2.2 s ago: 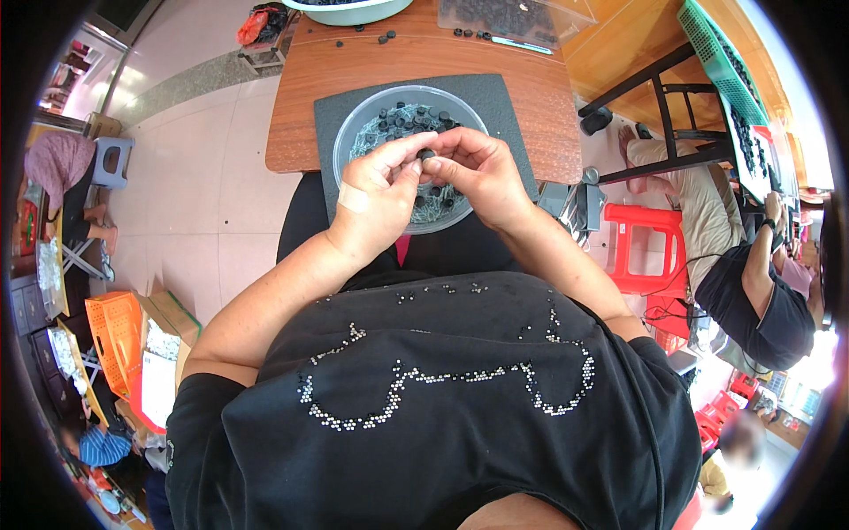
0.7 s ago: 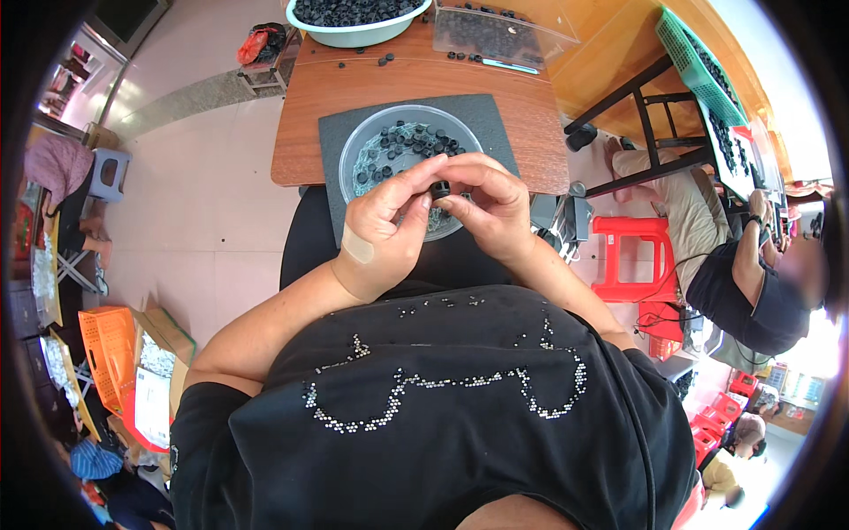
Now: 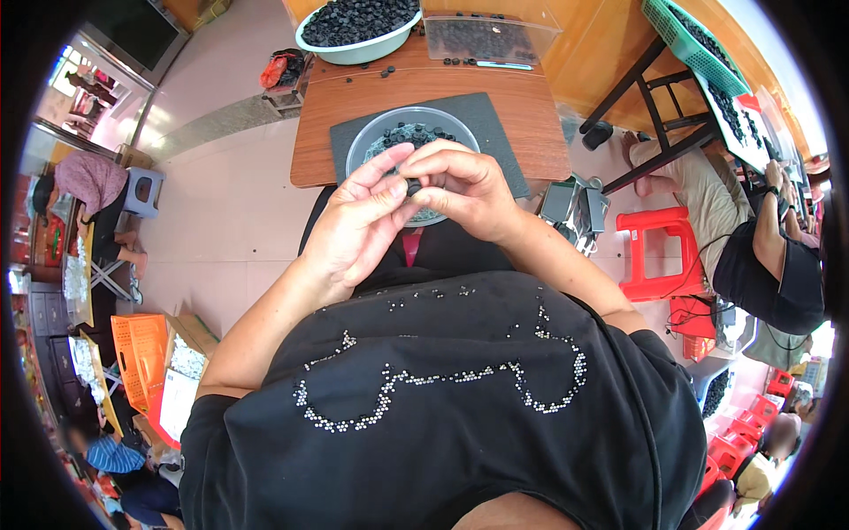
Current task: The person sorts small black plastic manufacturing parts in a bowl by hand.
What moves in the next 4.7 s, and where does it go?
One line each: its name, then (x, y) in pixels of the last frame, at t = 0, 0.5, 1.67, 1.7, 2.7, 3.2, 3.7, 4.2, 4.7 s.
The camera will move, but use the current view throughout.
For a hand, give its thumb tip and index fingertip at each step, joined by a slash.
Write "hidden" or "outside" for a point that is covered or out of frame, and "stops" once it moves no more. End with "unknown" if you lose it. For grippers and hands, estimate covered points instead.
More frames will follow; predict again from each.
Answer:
round black plastic cap: (411, 187) (413, 193) (423, 172) (424, 171) (402, 171) (395, 171) (405, 181) (397, 174) (390, 168)
left hand: (402, 177)/(413, 145) (401, 185)/(413, 145) (413, 179)/(414, 138) (412, 176)/(413, 136) (391, 185)/(403, 177) (389, 164)/(398, 162) (397, 176)/(406, 175) (399, 175)/(406, 172) (384, 169)/(390, 163)
right hand: (422, 197)/(411, 172) (423, 209)/(416, 179) (429, 180)/(426, 161) (429, 177)/(427, 158) (447, 164)/(446, 155) (459, 152)/(456, 146) (451, 177)/(455, 176) (437, 169)/(440, 169) (432, 189)/(435, 186)

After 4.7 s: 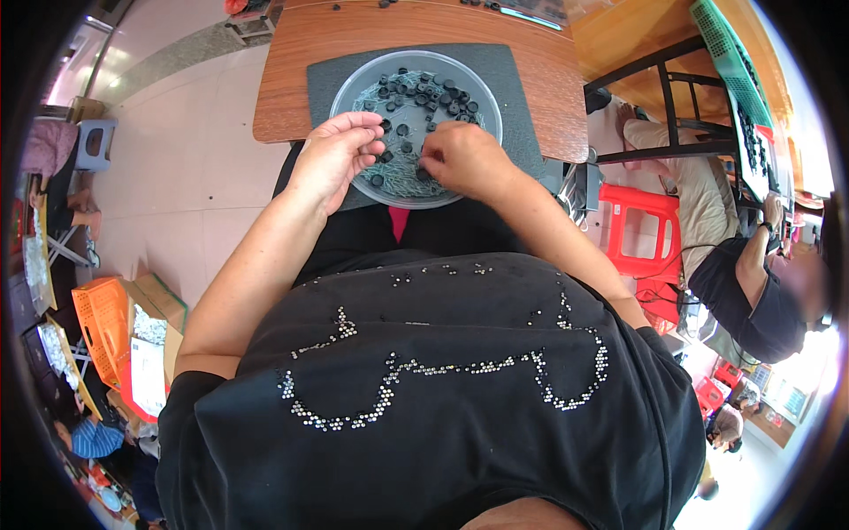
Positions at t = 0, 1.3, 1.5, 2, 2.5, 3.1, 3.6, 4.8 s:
thin metal pin: hidden (437, 122) (438, 113) (441, 115) (436, 118) (460, 96) (450, 105) hidden
small black plastic insert: hidden hidden hidden hidden hidden (425, 137) (436, 118) hidden
left hand: (377, 128)/(385, 118) (437, 114)/(439, 114) (434, 102)/(437, 105) (438, 107)/(441, 113) (437, 114)/(438, 115) (424, 140)/(420, 127) (441, 117)/(441, 112) (441, 124)/(449, 106)
right hand: (433, 154)/(435, 150) (447, 125)/(444, 119) (453, 115)/(449, 108) (449, 116)/(448, 107) (447, 119)/(448, 110) (471, 99)/(466, 89) (461, 100)/(458, 98) (452, 119)/(453, 111)

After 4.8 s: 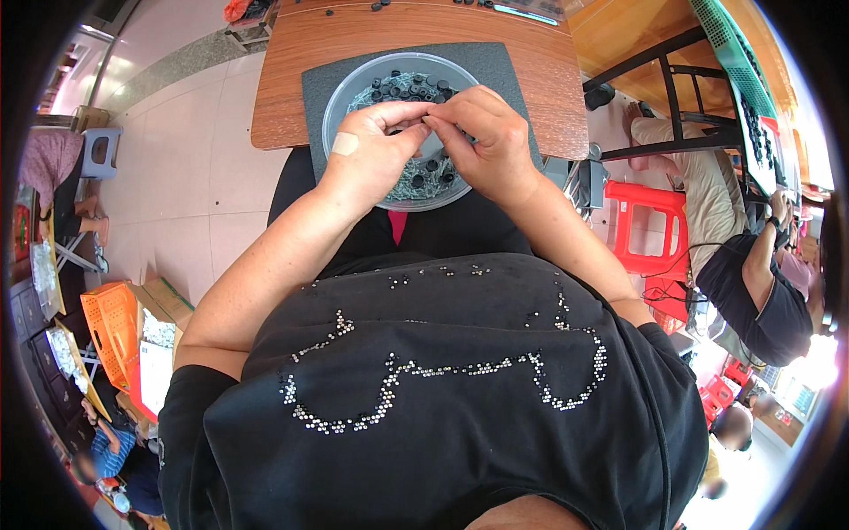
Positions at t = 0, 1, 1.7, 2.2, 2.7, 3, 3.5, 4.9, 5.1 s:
round black plastic cap: hidden (403, 149) (392, 116) (415, 112) (420, 112) (423, 106) (422, 108) (419, 118) (419, 126)
left hand: (431, 125)/(440, 107) (424, 117)/(432, 100) (401, 109)/(420, 97) (412, 113)/(425, 93) (420, 113)/(430, 93) (416, 111)/(426, 81) (418, 114)/(433, 85) (425, 127)/(436, 96) (421, 132)/(436, 104)

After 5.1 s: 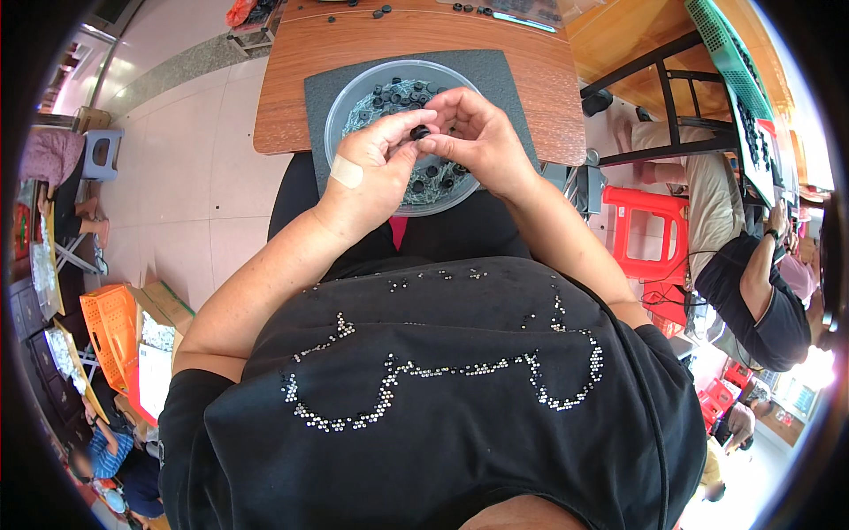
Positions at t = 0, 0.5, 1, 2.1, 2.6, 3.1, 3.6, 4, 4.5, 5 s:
round black plastic cap: (419, 132) (412, 141) (405, 149) (420, 129) (416, 134) (411, 149) (414, 147) (427, 141) (418, 138) hidden
left hand: (421, 138)/(436, 111) (412, 145)/(432, 119) (399, 163)/(420, 118) (411, 128)/(423, 110) (408, 119)/(427, 123) (401, 126)/(426, 136) (402, 128)/(430, 134) (414, 121)/(446, 123) (405, 116)/(440, 128) (418, 115)/(434, 145)
right hand: (431, 127)/(435, 114) (421, 149)/(417, 142) (412, 153)/(408, 143) (431, 138)/(436, 119) (424, 147)/(434, 132) (421, 161)/(429, 150) (424, 156)/(426, 134) (430, 148)/(433, 127) (425, 148)/(432, 128) (416, 161)/(427, 146)

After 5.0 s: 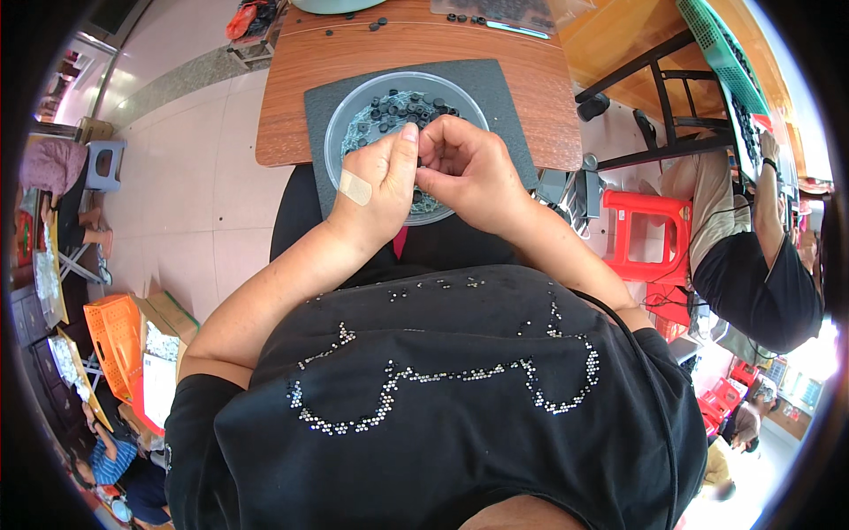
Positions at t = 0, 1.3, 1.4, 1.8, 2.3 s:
round black plastic cap: hidden (418, 171) (417, 173) (412, 161) (406, 145)
left hand: (414, 125)/(431, 154) (415, 132)/(431, 164) (415, 135)/(432, 165) (407, 132)/(419, 168) (391, 112)/(420, 134)
right hand: (414, 171)/(425, 156) (416, 175)/(430, 164) (415, 178)/(427, 167) (412, 183)/(427, 180) (425, 156)/(429, 136)

